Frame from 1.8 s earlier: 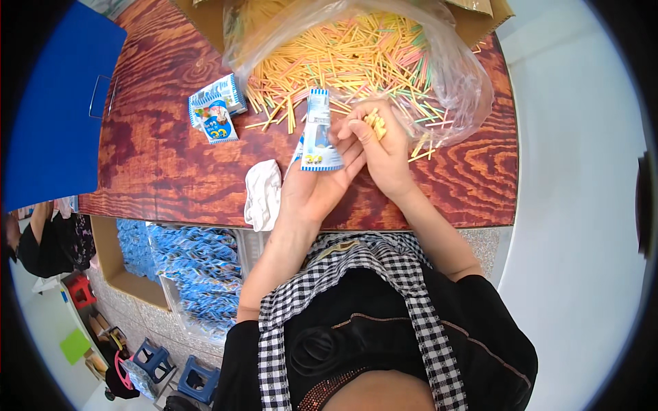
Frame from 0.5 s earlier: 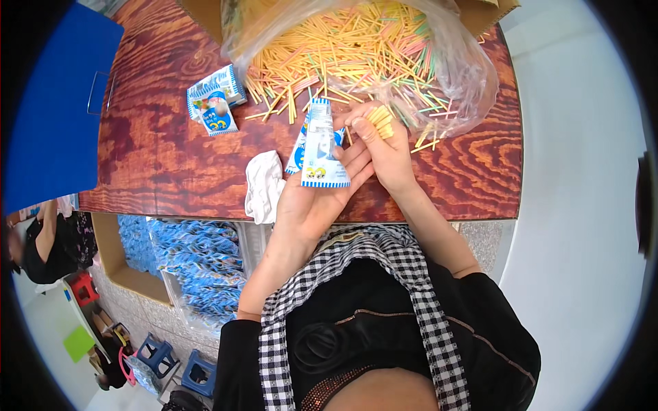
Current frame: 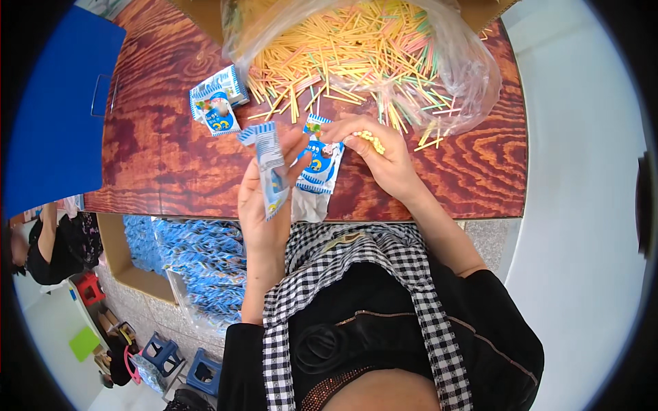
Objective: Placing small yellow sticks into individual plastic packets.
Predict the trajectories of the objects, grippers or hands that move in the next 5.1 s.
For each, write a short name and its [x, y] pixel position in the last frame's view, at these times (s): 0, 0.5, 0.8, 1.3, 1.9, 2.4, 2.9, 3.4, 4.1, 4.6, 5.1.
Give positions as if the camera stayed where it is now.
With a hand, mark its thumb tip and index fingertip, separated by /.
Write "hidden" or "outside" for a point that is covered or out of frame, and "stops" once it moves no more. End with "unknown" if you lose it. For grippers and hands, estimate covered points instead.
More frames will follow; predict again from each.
blue and white plastic packet: [270, 170] [320, 164] [335, 171] [340, 169] [315, 146] [343, 126] [265, 160] [215, 122] stops
bunch of small yellow sticks: [370, 141] [395, 106] [373, 92] [366, 118] hidden hidden hidden hidden hidden hidden hidden
blue and white plastic packet: [321, 159] [321, 159] [321, 159] [321, 159] [321, 159] [321, 159] [321, 159] [321, 159] [303, 143] [313, 146] [293, 144]
left hand: [267, 171]/[283, 156] [300, 161]/[303, 160] [317, 165]/[320, 165] [323, 165]/[326, 159] [306, 154]/[309, 141] [320, 164]/[298, 127] [251, 144]/[250, 137] [219, 124]/[198, 123] [296, 156]/[292, 158] [293, 158]/[294, 151] [284, 160]/[283, 152]
right hand: [345, 139]/[335, 141] [375, 103]/[364, 113] [371, 69]/[355, 92] [353, 114]/[324, 122] [324, 124]/[313, 112] [349, 128]/[348, 123] [272, 152]/[267, 138] [344, 81]/[343, 73] [351, 66]/[355, 52] [365, 44]/[371, 37] [378, 39]/[381, 24]

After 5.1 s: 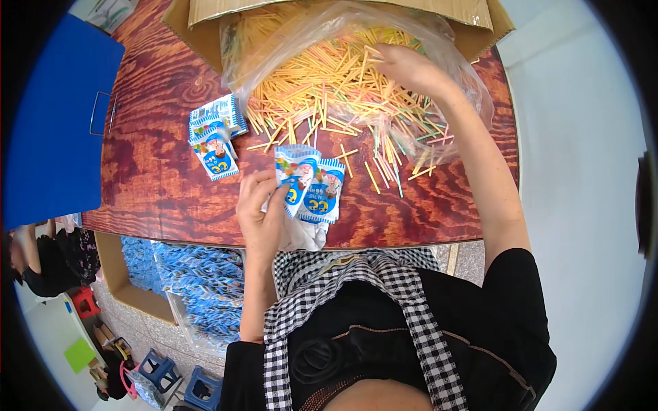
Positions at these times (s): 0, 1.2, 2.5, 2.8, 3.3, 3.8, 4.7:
blue and white plastic packet: [295, 180] [374, 88] [401, 196] [397, 205] [264, 160] [285, 176] [294, 182]
bunch of small yellow sticks: [370, 60] [367, 152] hidden hidden [370, 165] [369, 170] [368, 172]
left hand: [285, 190]/[284, 183] [361, 102]/[369, 101] [374, 190]/[374, 185] [369, 200]/[368, 198] [264, 184]/[267, 179] [278, 188]/[280, 184] [278, 187]/[280, 185]
right hand: [375, 68]/[377, 51] [343, 138]/[340, 142] [357, 157]/[346, 143] [356, 159]/[345, 152] [347, 172]/[341, 175] [345, 178]/[341, 177] [344, 181]/[339, 181]

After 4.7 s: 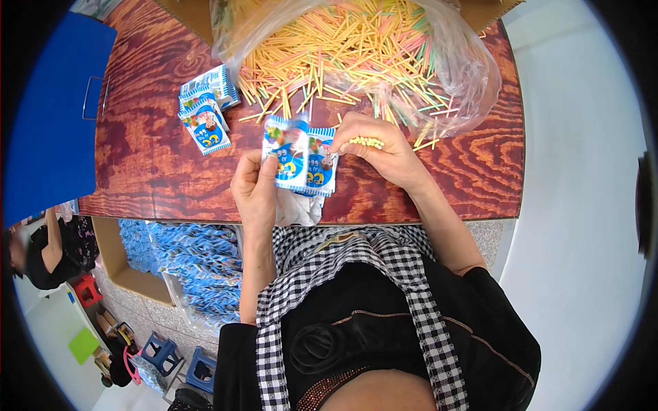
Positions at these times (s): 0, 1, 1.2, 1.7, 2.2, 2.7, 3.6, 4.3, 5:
blue and white plastic packet: [286, 152] [293, 149] [289, 150] [298, 158] [325, 171] [339, 163] [309, 158] [336, 126] [208, 138]
bunch of small yellow sticks: [366, 142] [364, 142] [364, 142] [363, 142] [376, 123] [368, 117] hidden hidden hidden
left hand: [271, 158]/[273, 157] [276, 157]/[278, 155] [274, 158]/[277, 156] [279, 161]/[282, 158] [300, 175]/[302, 167] [317, 165]/[318, 157] [299, 153]/[298, 142] [276, 169]/[263, 137] [198, 135]/[196, 132]

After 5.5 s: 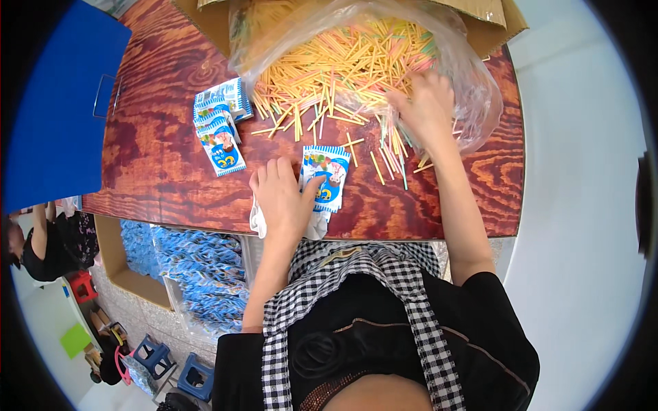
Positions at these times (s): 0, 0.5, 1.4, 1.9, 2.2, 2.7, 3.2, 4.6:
blue and white plastic packet: [324, 178] [309, 175] [289, 160] [302, 168] [293, 175] [301, 178] [305, 144] [398, 168]
bunch of small yellow sticks: hidden hidden [408, 72] [392, 75] [382, 77] [406, 76] [421, 58] [373, 124]
left hand: [311, 175]/[293, 170] [301, 171]/[289, 170] [278, 160]/[281, 156] [285, 165]/[289, 167] [286, 172]/[290, 171] [284, 171]/[289, 171] [289, 141]/[302, 131] [375, 157]/[376, 150]
right hand: [395, 94]/[409, 78] [389, 92]/[397, 82] [399, 80]/[398, 77] [369, 88]/[381, 69] [379, 84]/[387, 72] [398, 68]/[388, 63] [410, 53]/[402, 48] [366, 145]/[353, 122]

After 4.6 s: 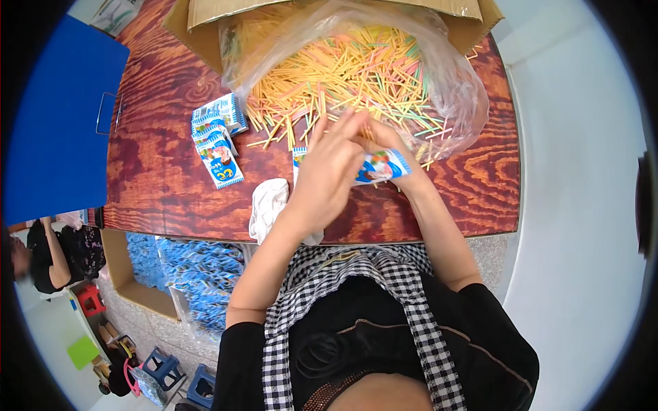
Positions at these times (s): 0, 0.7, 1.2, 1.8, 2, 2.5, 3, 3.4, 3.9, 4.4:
blue and white plastic packet: [378, 166] [307, 166] [295, 192] [312, 160] [309, 167] [271, 181] [277, 175] [277, 173] [291, 171] [289, 174]
bunch of small yellow sticks: [364, 128] [359, 136] [354, 131] [352, 150] [350, 158] [347, 164] [347, 163] [350, 164] stops
left hand: [365, 159]/[366, 153] [291, 158]/[299, 157] [286, 187]/[291, 185] [310, 164]/[321, 163] [289, 166]/[299, 163] [264, 176]/[265, 172] [266, 175]/[270, 170] [274, 180]/[280, 178] [280, 177]/[282, 169] [276, 179]/[279, 171]
right hand: [357, 149]/[344, 128] [348, 139]/[349, 147] [343, 135]/[339, 137] [336, 152]/[335, 151] [332, 159]/[330, 156] [329, 168]/[325, 168] [330, 168]/[325, 169] [333, 168]/[329, 167] stops

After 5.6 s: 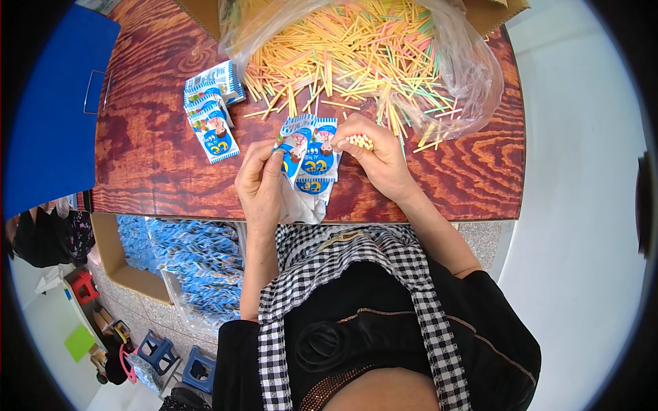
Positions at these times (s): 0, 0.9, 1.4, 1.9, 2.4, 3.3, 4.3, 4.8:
bunch of small yellow sticks: [358, 142] [404, 51] [427, 55] [379, 120] [369, 133] [368, 144] [368, 138] [372, 132]
right hand: [339, 145]/[336, 143] [390, 53]/[385, 59] [413, 50]/[407, 48] [363, 119]/[351, 119] [351, 137]/[340, 136] [350, 149]/[338, 147] [351, 143]/[340, 140] [353, 134]/[344, 132]

